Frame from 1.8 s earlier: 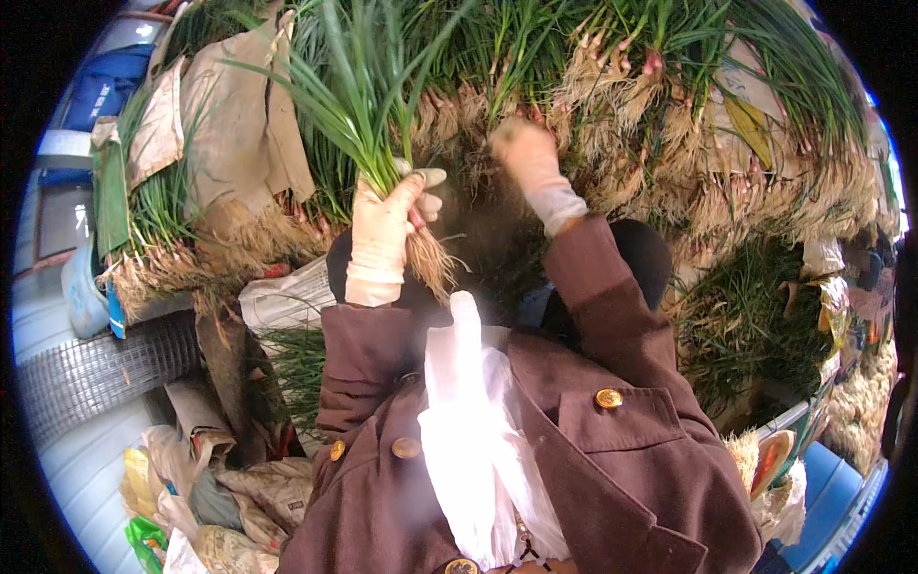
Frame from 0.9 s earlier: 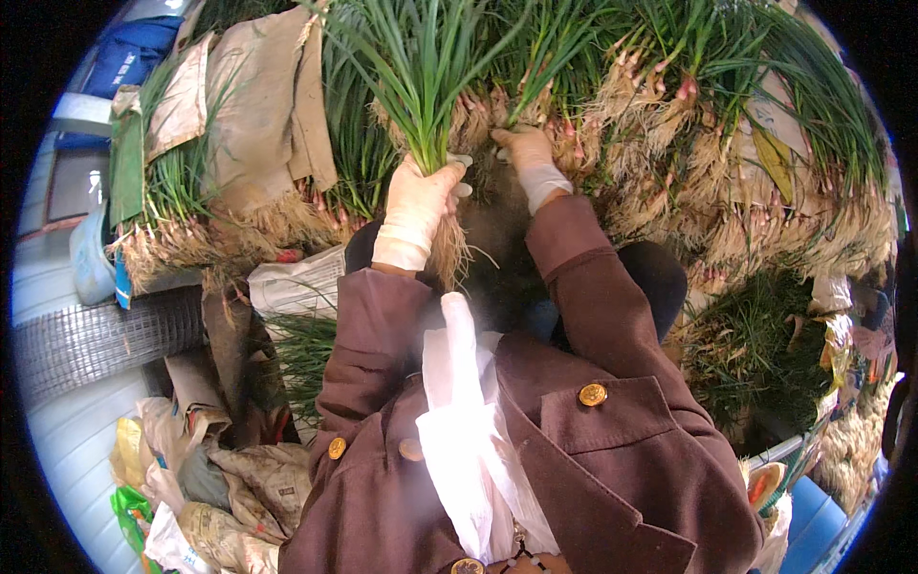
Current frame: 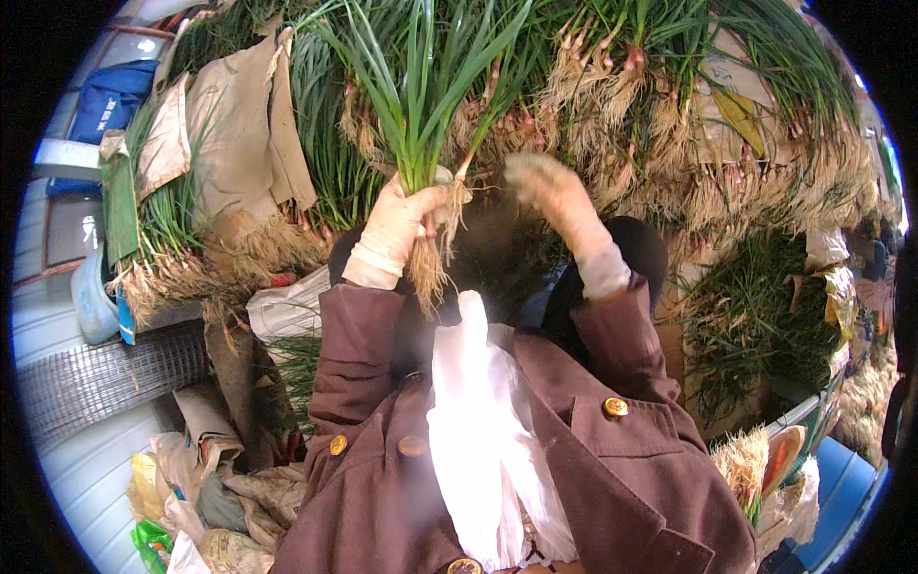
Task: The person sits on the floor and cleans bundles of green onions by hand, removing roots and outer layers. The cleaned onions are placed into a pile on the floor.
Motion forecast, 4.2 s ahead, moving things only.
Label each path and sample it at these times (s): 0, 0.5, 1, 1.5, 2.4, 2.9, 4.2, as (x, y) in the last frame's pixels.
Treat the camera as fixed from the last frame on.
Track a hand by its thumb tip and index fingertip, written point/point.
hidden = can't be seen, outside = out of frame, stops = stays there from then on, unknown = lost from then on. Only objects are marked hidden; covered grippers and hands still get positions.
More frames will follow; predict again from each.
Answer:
bunch of green onions: (416, 161) (417, 177) (409, 183) (435, 192) (395, 179) (389, 141) (409, 154)
single green onion: (473, 146) (477, 153) (458, 154) (491, 169) (434, 166) hidden hidden
left hand: (447, 191)/(448, 179) (451, 197)/(449, 196) (436, 206)/(446, 206) (466, 223)/(468, 216) (432, 206)/(433, 197) (424, 150)/(428, 145) (441, 188)/(442, 169)
right hand: (517, 177)/(511, 162) (465, 171)/(462, 176) (457, 179)/(455, 176) (514, 177)/(510, 187) (544, 235)/(534, 208) (624, 34)/(631, 40) (547, 151)/(562, 151)

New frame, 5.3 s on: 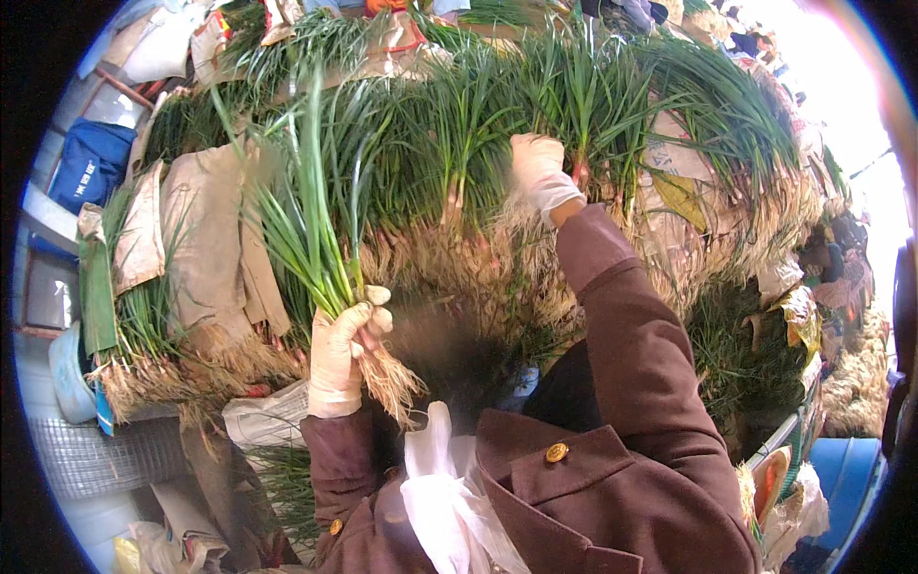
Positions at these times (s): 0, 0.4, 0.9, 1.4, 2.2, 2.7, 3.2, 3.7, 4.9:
bunch of green onions: (334, 287) (331, 292) (313, 294) (322, 303) (333, 294) (392, 274) (402, 301) (398, 318) (341, 279)
single green onion: hidden hidden (478, 317) (475, 309) (477, 219) (448, 250) (441, 270) (443, 291) hidden
left hand: (364, 304)/(374, 291) (361, 310)/(372, 298) (337, 305)/(350, 290) (341, 315)/(358, 298) (359, 306)/(371, 298) (425, 290)/(428, 282) (433, 329)/(437, 331) (420, 349)/(427, 329) (378, 294)/(379, 289)
right hand: (525, 159)/(526, 147) (520, 144)/(529, 143) (490, 284)/(487, 260) (469, 342)/(490, 331) (497, 242)/(519, 226) (471, 288)/(476, 270) (436, 310)/(427, 312) (468, 267)/(467, 266) (436, 300)/(447, 296)

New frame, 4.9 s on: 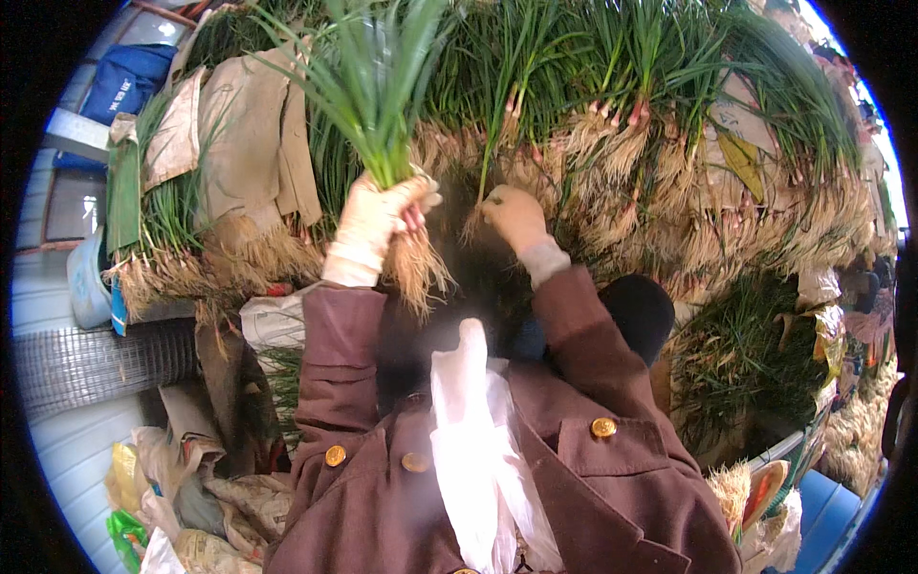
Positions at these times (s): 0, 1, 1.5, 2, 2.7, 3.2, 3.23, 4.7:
bunch of green onions: (384, 158) (471, 152) (440, 163) (424, 162) (387, 150) (373, 162) (365, 163) (495, 188)
single green onion: (486, 161) (525, 139) (474, 146) (455, 144) hidden hidden hidden hidden
clump of green onions: (640, 95) (640, 95) (640, 95) (640, 95) (640, 95) (685, 75) (690, 82) (742, 137)
left hand: (422, 178)/(424, 174) (496, 200)/(503, 195) (478, 186)/(490, 172) (463, 181)/(477, 170) (422, 169)/(439, 156) (401, 184)/(407, 166) (396, 186)/(402, 168) (527, 230)/(524, 229)
right hand: (480, 204)/(492, 204) (502, 192)/(499, 177) (527, 251)/(529, 243) (535, 235)/(529, 234) (535, 272)/(531, 250) (673, 110)/(684, 80) (690, 117)/(694, 86) (522, 207)/(532, 205)

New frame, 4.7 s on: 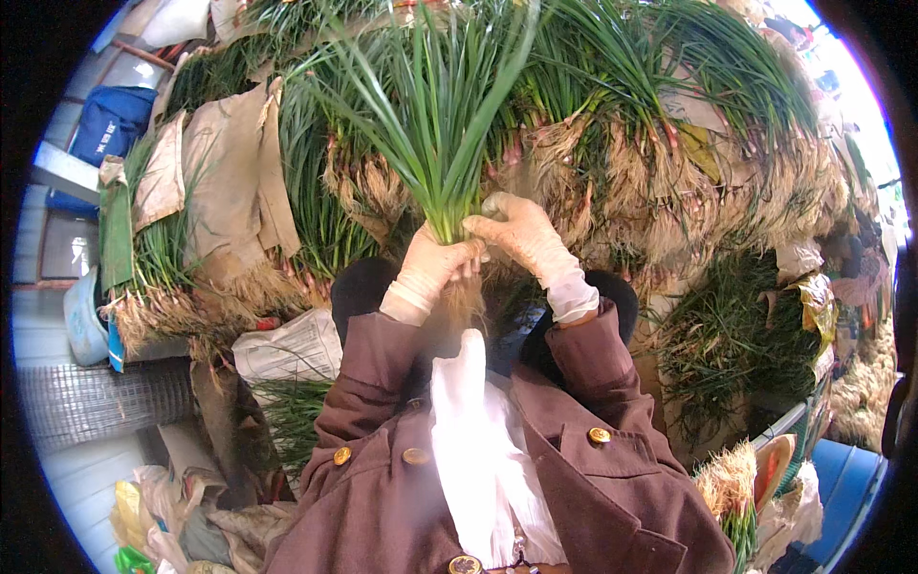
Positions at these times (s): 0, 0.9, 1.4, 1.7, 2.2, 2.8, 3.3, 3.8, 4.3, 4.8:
bunch of green onions: (446, 208) (416, 220) (409, 230) (407, 230) (417, 240) (398, 205) (448, 187) (489, 209) (464, 207) (475, 194)
single green onion: hidden hidden hidden hidden hidden hidden (569, 150) (535, 180) (524, 188) hidden
left hand: (479, 243)/(477, 242) (431, 241)/(454, 243) (422, 249)/(441, 246) (417, 249)/(435, 254) (435, 267)/(445, 239) (425, 226)/(433, 206) (477, 219)/(478, 216) (517, 239)/(516, 230) (494, 230)/(493, 220) (501, 230)/(497, 222)
right hand: (472, 222)/(485, 220) (454, 235)/(445, 216) (503, 194)/(492, 190) (445, 236)/(441, 214) (477, 234)/(474, 235) (550, 141)/(571, 151) (552, 212)/(529, 211) (513, 214)/(524, 220) (625, 111)/(621, 114) (507, 195)/(510, 188)

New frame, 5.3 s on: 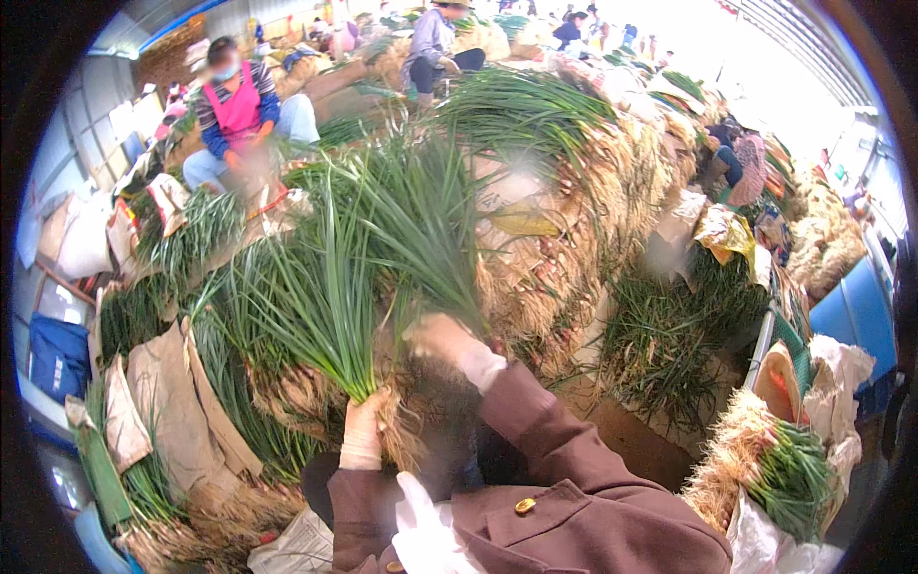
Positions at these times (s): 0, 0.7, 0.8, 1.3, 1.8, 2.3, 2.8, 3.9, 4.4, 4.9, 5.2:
bunch of green onions: (354, 376) (336, 371) (336, 372) (357, 370) (329, 373) (170, 455) (308, 364) (345, 391) (280, 401) (212, 333) (213, 337)
single green onion: hidden (387, 338) (389, 336) (394, 344) (366, 352) hidden hidden hidden hidden hidden hidden
clump of green onions: (452, 287) (452, 287) (452, 287) (452, 287) (476, 298) (480, 345) stops
left hand: (387, 389)/(387, 387) (359, 379)/(363, 380) (360, 383)/(365, 384) (382, 387)/(388, 381) (348, 390)/(360, 386) (195, 474)/(199, 454) (341, 374)/(340, 371) (379, 409)/(381, 407) (296, 409)/(303, 389) (220, 308)/(228, 299) (222, 295)/(229, 294)
right hand: (409, 331)/(409, 337) (445, 445)/(443, 425) (419, 400)/(422, 388) (398, 358)/(399, 363) (435, 305)/(428, 290) (395, 291)/(405, 296) (374, 329)/(361, 341) (371, 363)/(379, 360) (442, 412)/(435, 394) (394, 413)/(378, 420) (338, 391)/(327, 360)

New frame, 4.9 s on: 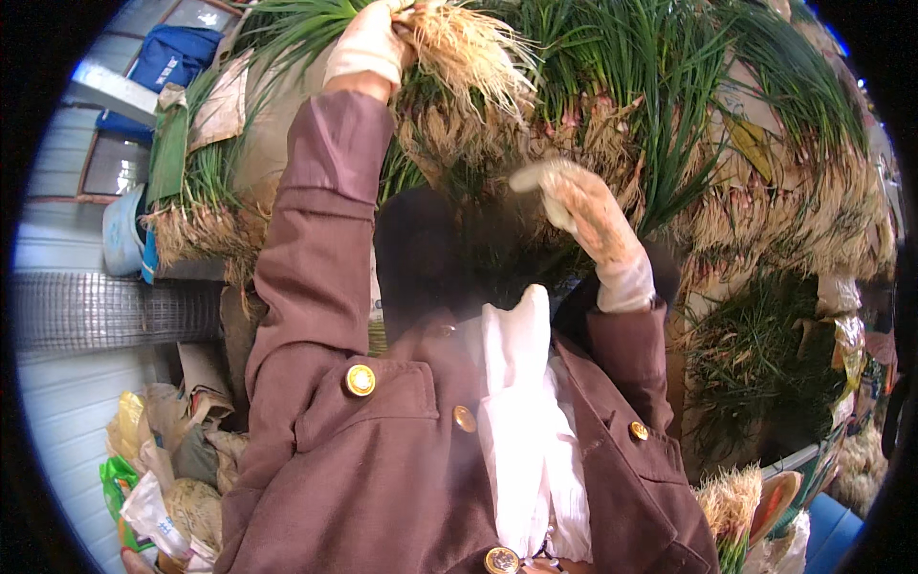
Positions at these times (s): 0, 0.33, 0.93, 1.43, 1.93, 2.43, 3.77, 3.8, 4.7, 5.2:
bunch of green onions: (376, 17) (378, 14) (343, 36) (159, 289) (338, 401) (376, 398) hidden hidden hidden hidden
clump of green onions: (660, 201) (660, 201) (660, 201) hidden hidden hidden (742, 288) (754, 291) hidden hidden
left hand: outside outside outside (157, 276)/(166, 254) (348, 390)/(352, 384) (373, 415)/(386, 418) (327, 148)/(331, 138) (344, 137)/(348, 127) (556, 115)/(566, 112) (629, 90)/(628, 94)
right hand: (542, 182)/(514, 181) (497, 123)/(497, 96) (524, 257)/(516, 243) (535, 240)/(535, 239) (533, 258)/(538, 255) (537, 238)/(541, 239) (742, 282)/(740, 276) (760, 284)/(758, 277) (676, 53)/(687, 65) (644, 111)/(654, 103)

